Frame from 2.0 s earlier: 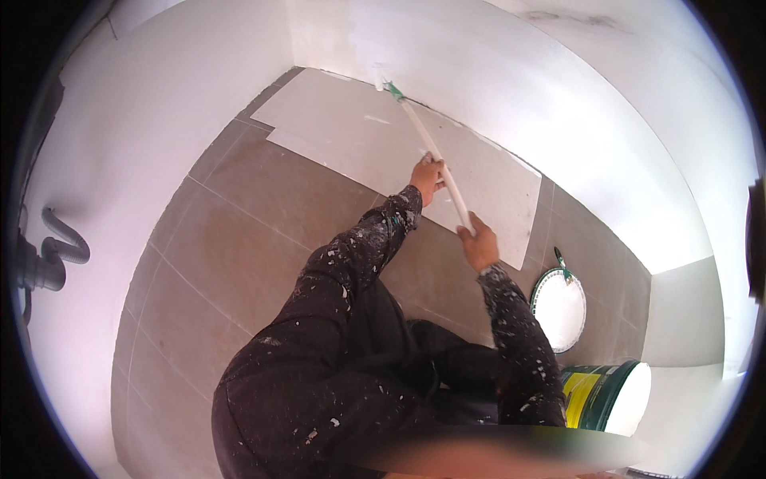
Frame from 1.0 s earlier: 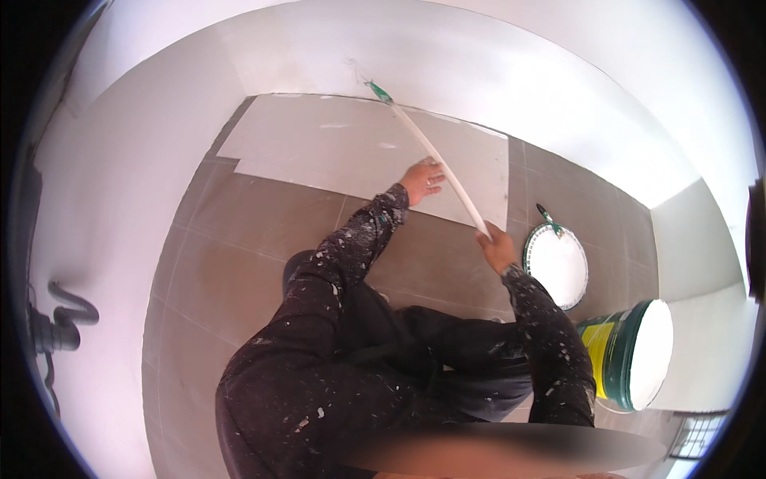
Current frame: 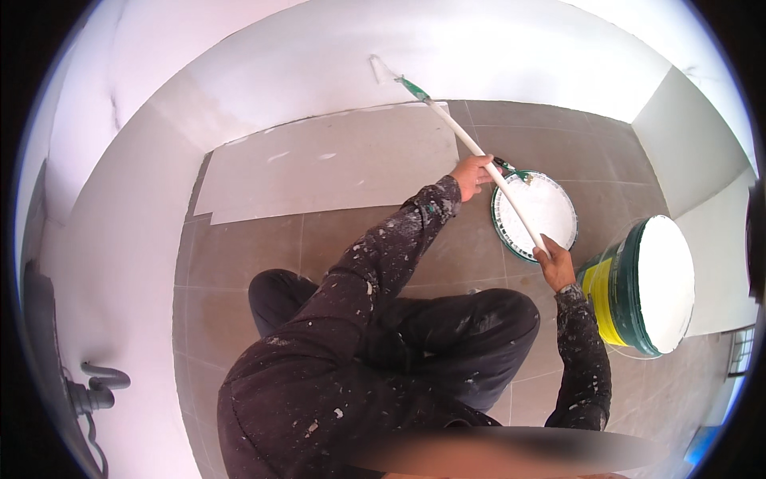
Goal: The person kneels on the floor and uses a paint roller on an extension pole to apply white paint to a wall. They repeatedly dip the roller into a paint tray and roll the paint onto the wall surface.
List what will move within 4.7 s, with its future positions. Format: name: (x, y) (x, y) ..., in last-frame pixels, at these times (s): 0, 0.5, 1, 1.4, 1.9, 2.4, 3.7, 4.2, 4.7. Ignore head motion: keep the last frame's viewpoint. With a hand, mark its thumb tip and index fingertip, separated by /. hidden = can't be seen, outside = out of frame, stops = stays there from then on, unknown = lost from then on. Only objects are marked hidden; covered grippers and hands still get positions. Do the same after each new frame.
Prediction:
paint roller on white extension pole: (474, 148) (420, 130) (283, 128) (410, 191) (655, 407) (659, 444) (590, 430) (551, 370) (533, 363)
left hand: (493, 157)/(497, 163) (440, 134)/(442, 136) (271, 110)/(284, 111) (379, 149)/(392, 153) (428, 252)/(435, 235) (373, 231)/(373, 219) (368, 229)/(366, 220) (365, 234)/(364, 226) (365, 236)/(363, 227)
right hand: (538, 252)/(541, 240) (496, 220)/(497, 209) (335, 176)/(342, 169) (490, 318)/(498, 298) (623, 441)/(641, 427) (652, 435)/(671, 417) (579, 452)/(571, 429) (546, 374)/(541, 370) (528, 364)/(524, 366)

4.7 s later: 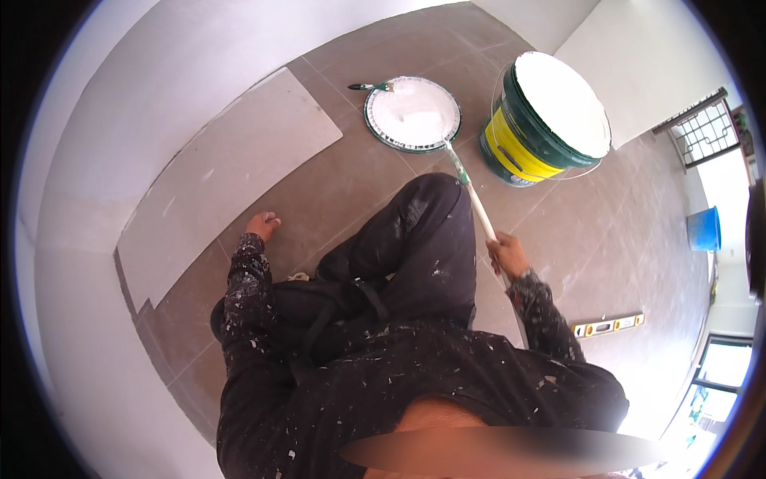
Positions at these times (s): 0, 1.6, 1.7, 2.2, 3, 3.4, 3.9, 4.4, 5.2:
paint roller on white extension pole: (488, 230) (464, 228) (461, 234) (446, 227) (438, 229) (425, 200) (313, 157) (209, 167) (153, 170)
left hand: (278, 221)/(273, 215) (271, 226)/(266, 218) (271, 221)/(266, 214) (270, 224)/(266, 215) (306, 179)/(308, 170) (363, 130)/(382, 126) (244, 134)/(249, 134) (135, 170)/(139, 168) (122, 323)/(116, 310)
right hand: (484, 233)/(483, 238) (459, 242)/(457, 241) (458, 243)/(455, 246) (450, 249)/(449, 250) (444, 246)/(435, 251) (445, 240)/(430, 245) (376, 201)/(367, 184) (365, 174)/(340, 169) (243, 165)/(231, 150)

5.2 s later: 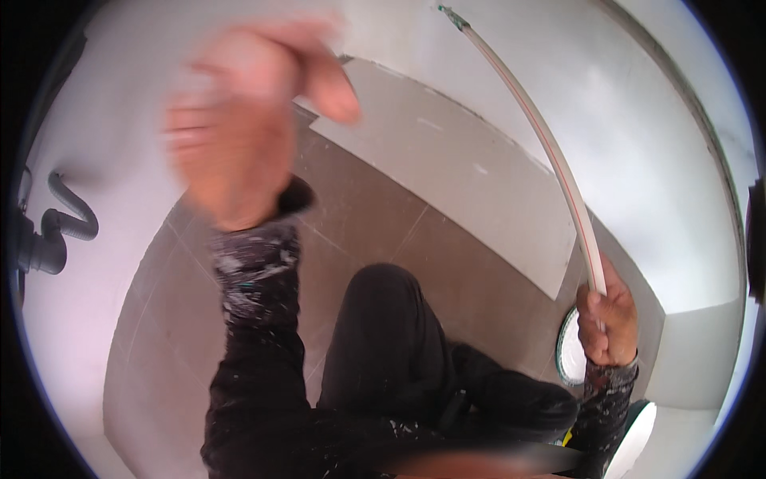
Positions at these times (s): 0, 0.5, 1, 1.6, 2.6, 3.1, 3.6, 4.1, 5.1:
paint roller on white extension pole: (535, 120) (491, 85) outside outside hidden outside outside outside outside
left hand: (269, 81)/(298, 61) outside unknown
right hand: (593, 291)/(586, 248) (562, 282)/(557, 225) (668, 120)/(612, 99) unknown

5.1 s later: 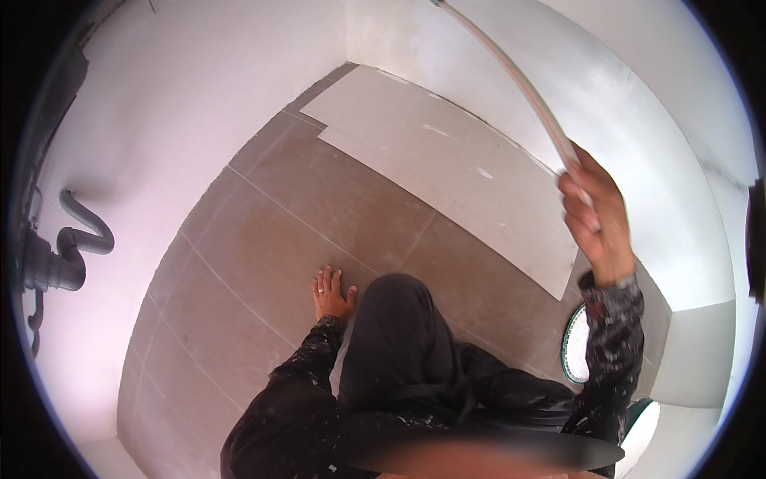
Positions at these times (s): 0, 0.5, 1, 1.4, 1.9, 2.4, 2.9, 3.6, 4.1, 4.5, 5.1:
paint roller on white extension pole: (503, 60) outside (475, 44) outside (510, 82) (377, 15) (449, 53) (343, 26) outside (401, 7) (493, 64)
left hand: (353, 287)/(337, 271) (351, 281)/(335, 264) stops
right hand: (576, 165)/(563, 152) (393, 33)/(395, 35) (546, 133)/(533, 118) (398, 29)/(400, 32) (568, 216)/(561, 190) (402, 65)/(403, 68) (513, 155)/(508, 142) (344, 72)/(347, 75) (365, 29)/(368, 33) (468, 57)/(454, 52) (565, 155)/(550, 140)

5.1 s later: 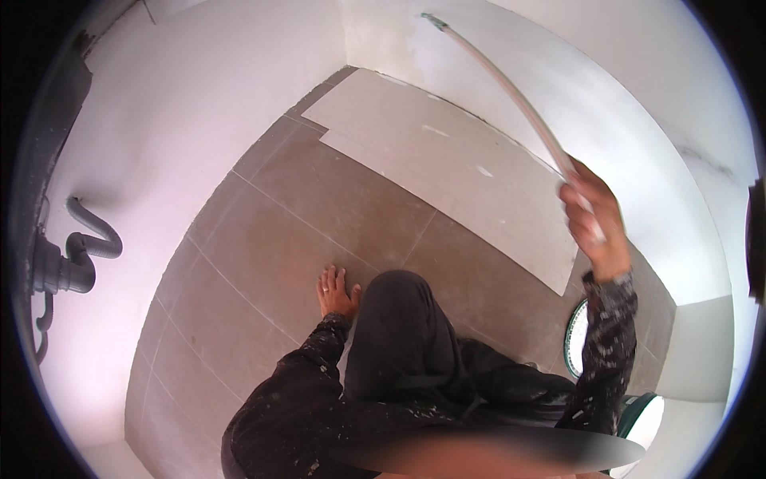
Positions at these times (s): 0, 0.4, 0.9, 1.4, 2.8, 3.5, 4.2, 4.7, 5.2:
paint roller on white extension pole: (503, 80) (362, 34) (509, 97) (435, 40) (487, 26) (517, 137) (387, 57) (526, 139) (365, 51)
right hand: (576, 176)/(560, 159) (377, 74)/(380, 77) (575, 213)/(565, 188) (484, 95)/(472, 88) (519, 24)/(486, 14) (556, 246)/(554, 219) (413, 119)/(415, 110) (564, 261)/(557, 235) (377, 103)/(377, 101)

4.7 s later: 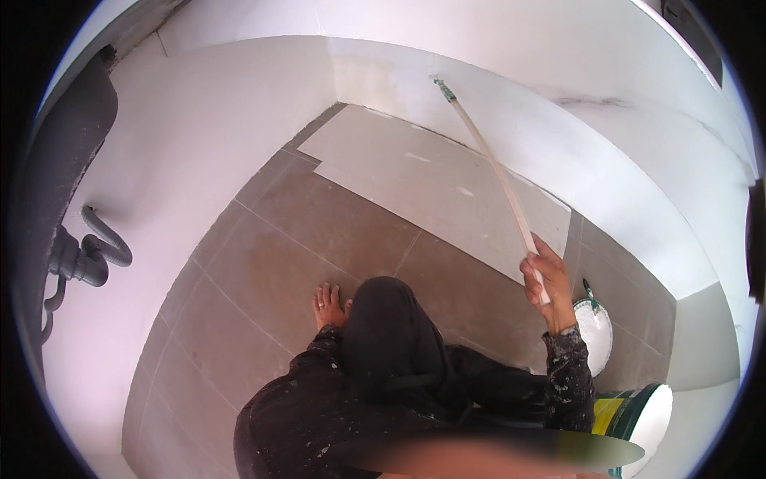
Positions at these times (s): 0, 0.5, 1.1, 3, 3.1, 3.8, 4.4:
paint roller on white extension pole: (487, 151) (348, 88) (457, 145) (355, 100) (357, 100) (475, 134) (354, 99)
right hand: (533, 254)/(527, 234) (359, 133)/(361, 132) (495, 261)/(496, 236) (371, 157)/(379, 144) (375, 156)/(384, 143) (514, 232)/(516, 212) (369, 162)/(379, 149)

